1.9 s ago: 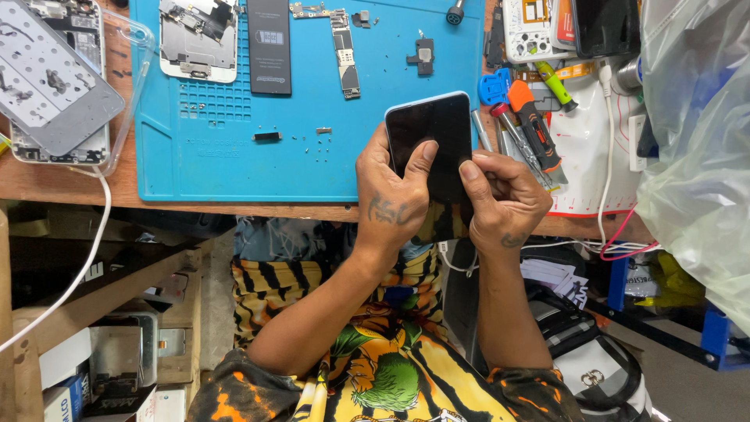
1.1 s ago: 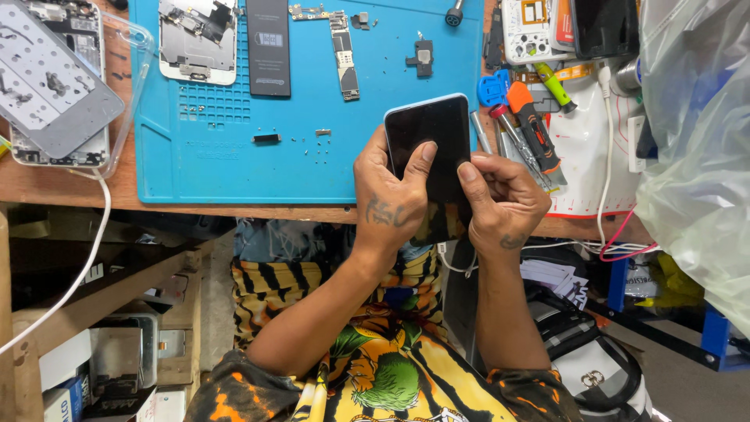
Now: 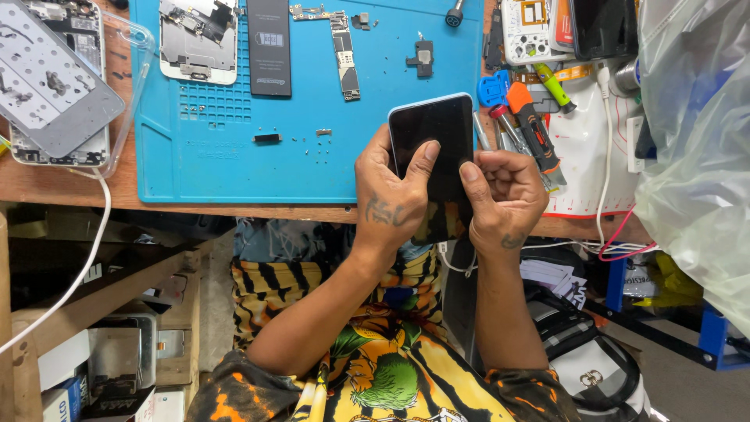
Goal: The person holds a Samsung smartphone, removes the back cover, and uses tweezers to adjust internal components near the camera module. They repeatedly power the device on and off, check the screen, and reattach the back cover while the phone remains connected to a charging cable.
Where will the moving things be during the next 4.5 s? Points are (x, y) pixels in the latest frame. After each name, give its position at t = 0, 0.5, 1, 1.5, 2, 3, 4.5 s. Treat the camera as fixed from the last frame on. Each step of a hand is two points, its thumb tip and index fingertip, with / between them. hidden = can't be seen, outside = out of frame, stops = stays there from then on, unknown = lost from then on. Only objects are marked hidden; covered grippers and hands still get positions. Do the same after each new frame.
light blue Samsung smartphone: (435, 166) (436, 168) (437, 170) (437, 169) (437, 170) (450, 181) (445, 196)
white charging cable: (457, 270) (457, 270) (457, 270) (457, 270) (457, 270) (466, 284) hidden
left hand: (439, 140)/(434, 128) (440, 142)/(437, 131) (440, 144)/(437, 131) (439, 144)/(437, 131) (439, 144)/(437, 133) (449, 160)/(450, 144) (460, 236)/(433, 166)
right hand: (468, 167)/(484, 160) (468, 167)/(489, 155) (474, 168)/(491, 154) (511, 165)/(498, 150) (477, 172)/(488, 152) (463, 206)/(481, 175) (443, 234)/(456, 208)

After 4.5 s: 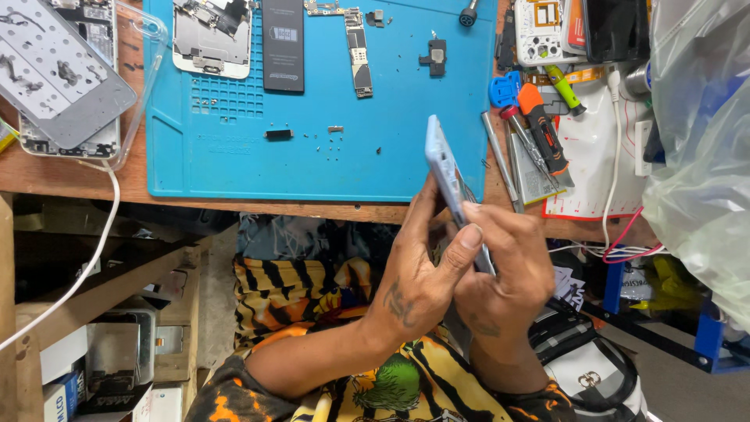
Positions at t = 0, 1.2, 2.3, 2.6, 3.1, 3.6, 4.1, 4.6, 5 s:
light blue Samsung smartphone: (459, 193) (445, 182) (457, 181) (458, 184) (440, 173) stops
metal tweezers: (516, 164) (516, 164) (516, 164) (516, 164) (516, 164) (516, 127) (514, 121) (503, 131) (545, 156)
white charging cable: hidden (482, 287) (484, 275) (485, 271) (478, 275) (481, 280) (490, 290) (492, 285) (486, 283)
left hand: (476, 233)/(446, 163) (449, 185)/(459, 171) (465, 205)/(465, 188) (462, 200)/(464, 173) (447, 169)/(448, 158) (414, 163)/(433, 139) (406, 167)/(435, 163) (413, 163)/(441, 157) (411, 169)/(439, 159)
right hand: (455, 231)/(470, 205) (537, 182)/(524, 187) (490, 241)/(477, 234) (532, 171)/(512, 173) (591, 178)/(596, 165) (512, 156)/(526, 149) (513, 147)/(525, 145) (507, 153)/(519, 154) (546, 143)/(545, 140)

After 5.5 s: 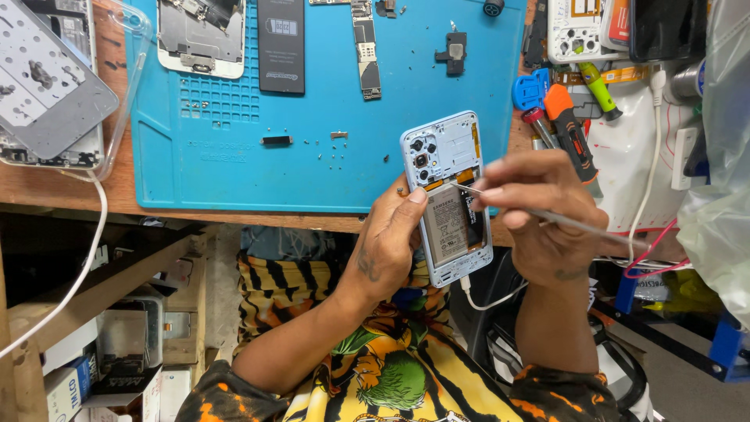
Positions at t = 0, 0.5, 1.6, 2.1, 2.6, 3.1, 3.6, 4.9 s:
light blue Samsung smartphone: (446, 198) (444, 200) (446, 200) (446, 200) (447, 200) (465, 207) (503, 218) (546, 240)
metal tweezers: (551, 217) (530, 194) (532, 193) (532, 190) (532, 185) (554, 185) (593, 212) hidden
left hand: (416, 190)/(448, 172) (415, 193)/(446, 171) (418, 194)/(449, 171) (419, 192)/(450, 169) (419, 192)/(451, 171) (440, 239)/(467, 171) (495, 275)/(505, 182) (599, 338)/(537, 171)
right hand: (513, 224)/(498, 197) (470, 196)/(490, 179) (467, 193)/(489, 178) (466, 190)/(488, 177) (466, 189)/(485, 175) (500, 189)/(525, 180) (553, 219)/(583, 198) (612, 224)/(614, 208)

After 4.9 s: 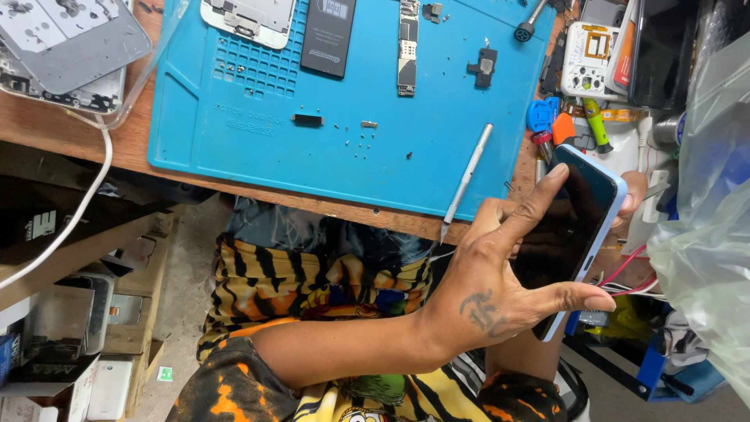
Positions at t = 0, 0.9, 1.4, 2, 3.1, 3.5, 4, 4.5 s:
light blue Samsung smartphone: (568, 238) (566, 238) (558, 236) (552, 234) (555, 197) (537, 199) (526, 194) (508, 171)
metal tweezers: hidden hidden (645, 200) (633, 218) (586, 324) (573, 320) (571, 304) (617, 219)
white charging cable: hidden hidden hidden (519, 330) hidden hidden hidden (546, 290)
left hand: (619, 327)/(559, 176) (618, 323)/(558, 171) (611, 312)/(547, 170) (564, 282)/(538, 162) (546, 186)/(530, 147) (525, 158)/(548, 145) (526, 145)/(534, 143) (501, 163)/(496, 131)
right hand: (613, 232)/(615, 218) (599, 223)/(603, 208) (592, 222)/(597, 204) (627, 227)/(629, 209) (550, 261)/(575, 252) (542, 265)/(557, 250) (536, 253)/(544, 246) (619, 259)/(599, 207)

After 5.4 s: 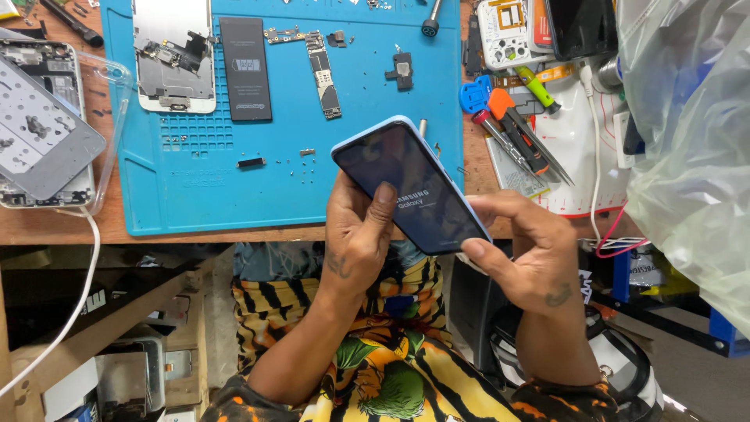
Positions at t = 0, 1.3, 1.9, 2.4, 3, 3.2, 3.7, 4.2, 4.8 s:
light blue Samsung smartphone: (411, 188) (398, 194) (415, 204) (414, 204) (414, 199) stops
white charging cable: hidden hidden (457, 295) (454, 291) (450, 281) (448, 280) (447, 273) stops
left hand: (388, 187)/(386, 154) (379, 205)/(399, 168) (395, 210)/(416, 189) (393, 208)/(416, 189) (396, 209)/(416, 193) stops
right hand: (468, 244)/(470, 205) (396, 261)/(407, 242) (417, 202)/(440, 122) (409, 199)/(424, 132) (408, 199)/(421, 136) (408, 200)/(419, 135) (406, 204)/(413, 134) (409, 208)/(408, 142) (408, 206)/(404, 146)

